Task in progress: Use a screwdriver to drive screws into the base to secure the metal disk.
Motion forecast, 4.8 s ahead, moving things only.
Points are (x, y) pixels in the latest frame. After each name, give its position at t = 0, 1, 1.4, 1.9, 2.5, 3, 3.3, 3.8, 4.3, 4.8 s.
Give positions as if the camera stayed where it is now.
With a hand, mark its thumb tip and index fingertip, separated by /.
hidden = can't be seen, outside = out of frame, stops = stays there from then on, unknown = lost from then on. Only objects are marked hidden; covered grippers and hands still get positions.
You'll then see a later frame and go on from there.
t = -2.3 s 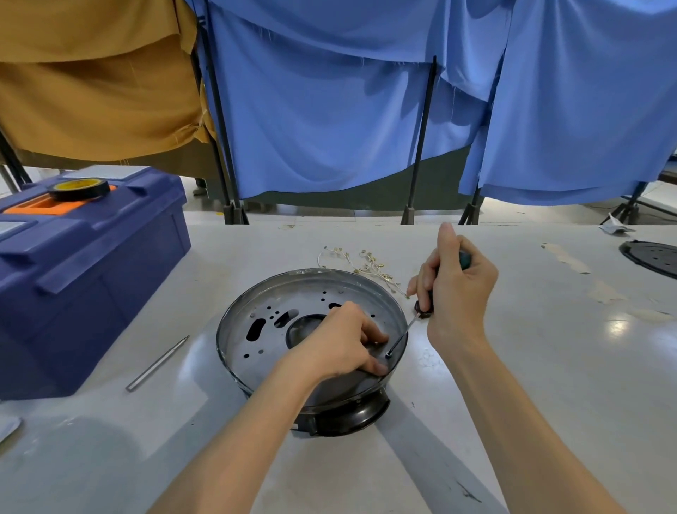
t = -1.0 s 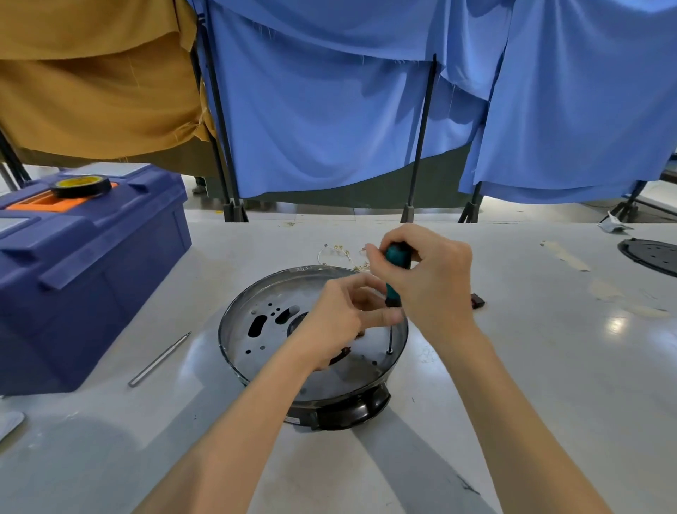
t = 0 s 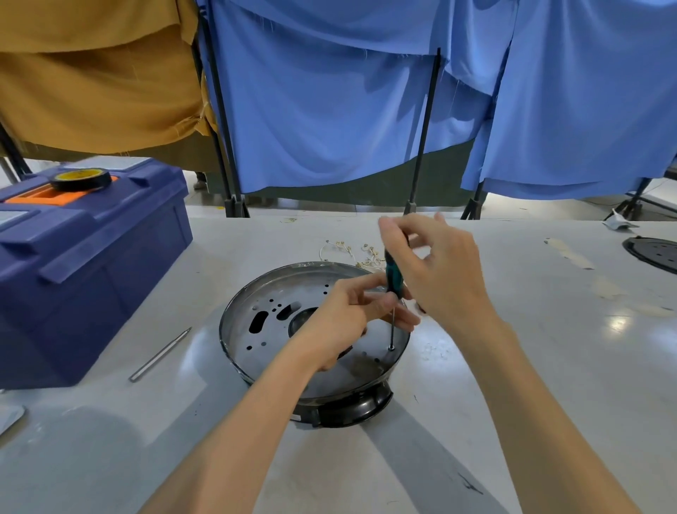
teal-handled screwdriver: (395, 284) (401, 282) (410, 283) (396, 281) (395, 281) (392, 283) (399, 281) (409, 280) (403, 284) (397, 280)
left hand: (397, 293)/(413, 288) (399, 290)/(415, 291) (402, 285)/(413, 270) (398, 284)/(407, 279) (391, 288)/(406, 292) (394, 292)/(412, 296) (409, 292)/(415, 273) (408, 294)/(419, 294) (409, 300)/(414, 277) (402, 289)/(413, 286)
right hand: (382, 222)/(381, 237) (374, 234)/(393, 251) (394, 230)/(404, 252) (373, 244)/(378, 234) (387, 226)/(377, 224) (385, 232)/(379, 229) (376, 241)/(394, 242) (386, 244)/(405, 255) (374, 238)/(382, 252) (369, 240)/(386, 241)

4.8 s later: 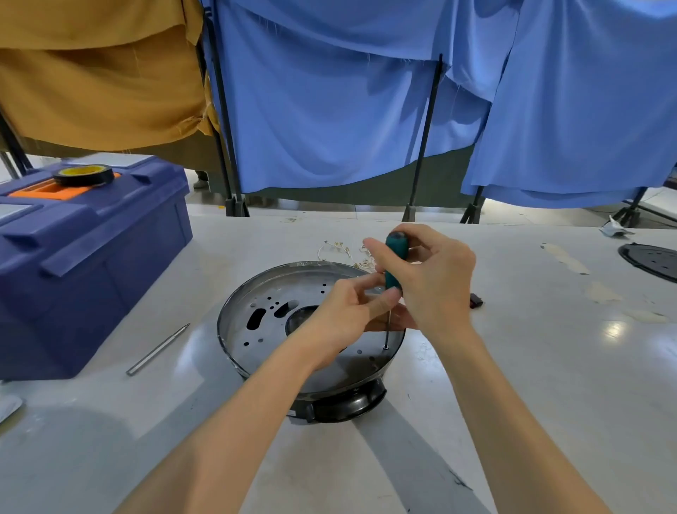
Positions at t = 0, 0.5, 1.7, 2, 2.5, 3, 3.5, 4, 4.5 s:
teal-handled screwdriver: (392, 280) (399, 284) (389, 280) (397, 279) (389, 280) (398, 279) (398, 282) (412, 286) (415, 285)
left hand: (398, 289)/(409, 286) (399, 287)/(414, 288) (386, 291)/(406, 292) (397, 289)/(409, 287) (395, 284)/(410, 282) (397, 285)/(405, 279) (389, 291)/(407, 294) (402, 290)/(423, 295) (411, 299)/(428, 300)
right hand: (365, 239)/(382, 241) (373, 237)/(397, 244) (379, 247)/(375, 232) (382, 247)/(391, 234) (370, 247)/(377, 239) (384, 242)/(387, 242) (389, 246)/(377, 230) (401, 236)/(419, 249) (395, 239)/(417, 248)

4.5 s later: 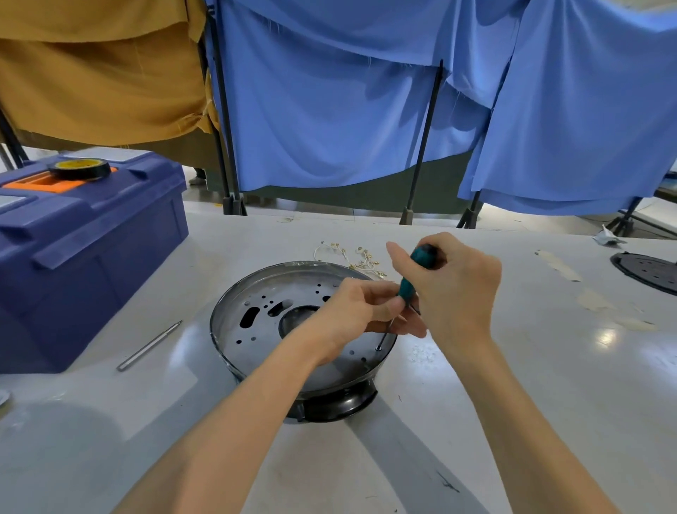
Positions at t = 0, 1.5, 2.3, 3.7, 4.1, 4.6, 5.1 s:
teal-handled screwdriver: (408, 287) (386, 281) (402, 286) (388, 287) (391, 300) (484, 315) (446, 371)
left hand: (404, 301)/(421, 302) (384, 293)/(402, 294) (397, 298)/(414, 303) (385, 292)/(399, 305) (388, 294)/(401, 297) (385, 320)/(358, 352) (384, 357)/(369, 346)
right hand: (389, 241)/(411, 251) (378, 246)/(375, 239) (386, 213)/(387, 265) (370, 204)/(372, 257) (421, 221)/(378, 263) (471, 222)/(459, 253) (400, 326)/(399, 333)

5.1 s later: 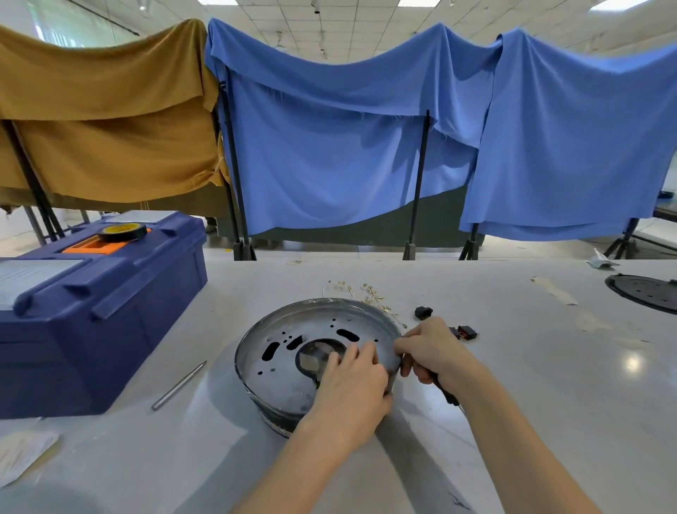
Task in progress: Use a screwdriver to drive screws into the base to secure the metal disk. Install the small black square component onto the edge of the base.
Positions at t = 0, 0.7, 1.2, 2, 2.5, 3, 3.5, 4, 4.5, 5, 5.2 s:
round black base with perforated metal disk: (318, 366) (370, 322) (379, 344) (367, 404) (364, 415) (357, 419) (354, 414) stops
teal-handled screwdriver: (449, 393) (481, 402) (505, 403) (548, 424) (499, 398) (475, 315) (401, 287) (342, 311) (331, 320) (315, 318) (315, 318)
left hand: (391, 383)/(377, 374) (348, 265)/(358, 275) (309, 270)/(329, 279) (317, 368)/(306, 370) (310, 362)/(326, 340) (306, 343)/(316, 329) (388, 313)/(383, 271) (337, 308)/(329, 312) (322, 324)/(312, 332) (378, 335)/(371, 336) (378, 333)/(370, 334)
right hand: (403, 355)/(403, 361) (407, 329)/(413, 350) (454, 353)/(462, 347) (453, 385)/(473, 372) (414, 340)/(433, 354) (446, 284)/(440, 283) (431, 280)/(426, 279) (402, 313)/(395, 318) (383, 323)/(383, 343) (439, 336)/(429, 318) (442, 347)/(428, 335)

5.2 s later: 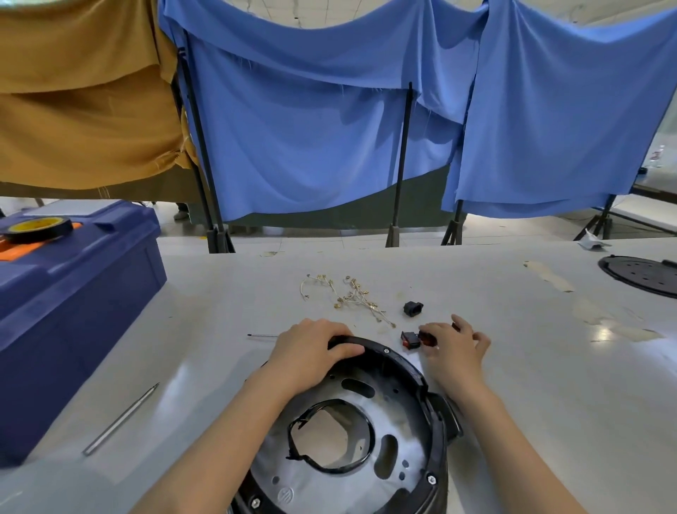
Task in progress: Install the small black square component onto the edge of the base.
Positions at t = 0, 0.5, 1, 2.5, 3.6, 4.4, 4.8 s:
round black base with perforated metal disk: (338, 435) (337, 434) (378, 447) (415, 457) (415, 466) stops
small black and red square switch: (427, 338) (433, 338) (397, 318) (306, 386) (308, 400) (315, 402) (316, 403)
left hand: (364, 342)/(355, 342) (334, 332)/(332, 331) (358, 336)/(360, 332) (300, 376)/(318, 371) (301, 394)/(316, 383) (313, 402)/(309, 388) (310, 401)/(312, 395)
right hand: (435, 348)/(420, 335) (421, 349)/(426, 332) (390, 337)/(388, 308) (364, 377)/(348, 336) (322, 400)/(327, 359) (320, 400)/(328, 353) (319, 400)/(338, 358)

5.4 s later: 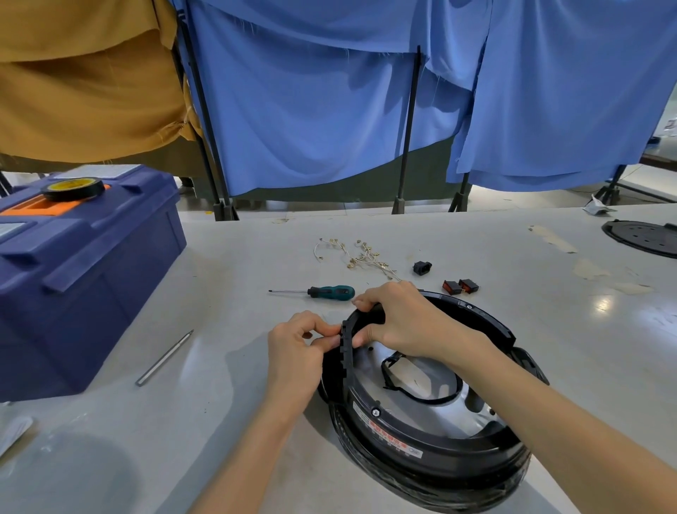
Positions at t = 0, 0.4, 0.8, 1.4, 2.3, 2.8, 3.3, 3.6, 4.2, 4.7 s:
round black base with perforated metal disk: (427, 396) (427, 396) (425, 393) (428, 397) (428, 391) (427, 373) (428, 371) (428, 370) (424, 381) (423, 384)
small black and red square switch: hidden hidden hidden hidden hidden (419, 290) (420, 291) (419, 272) (336, 303) (326, 340)
left hand: (331, 342)/(334, 339) (335, 338)/(341, 336) (347, 307)/(340, 329) (356, 340)/(342, 342) (375, 317)/(342, 326) (370, 315)/(392, 295) (371, 315)/(391, 295) (372, 313)/(390, 293) (335, 307)/(344, 296) (322, 347)/(327, 339)
right hand: (345, 337)/(356, 308) (348, 335)/(360, 310) (366, 343)/(353, 302) (373, 320)/(352, 303) (380, 307)/(354, 301) (432, 283)/(424, 274) (423, 294)/(417, 292) (421, 284)/(418, 267) (366, 313)/(358, 280) (370, 304)/(358, 297)

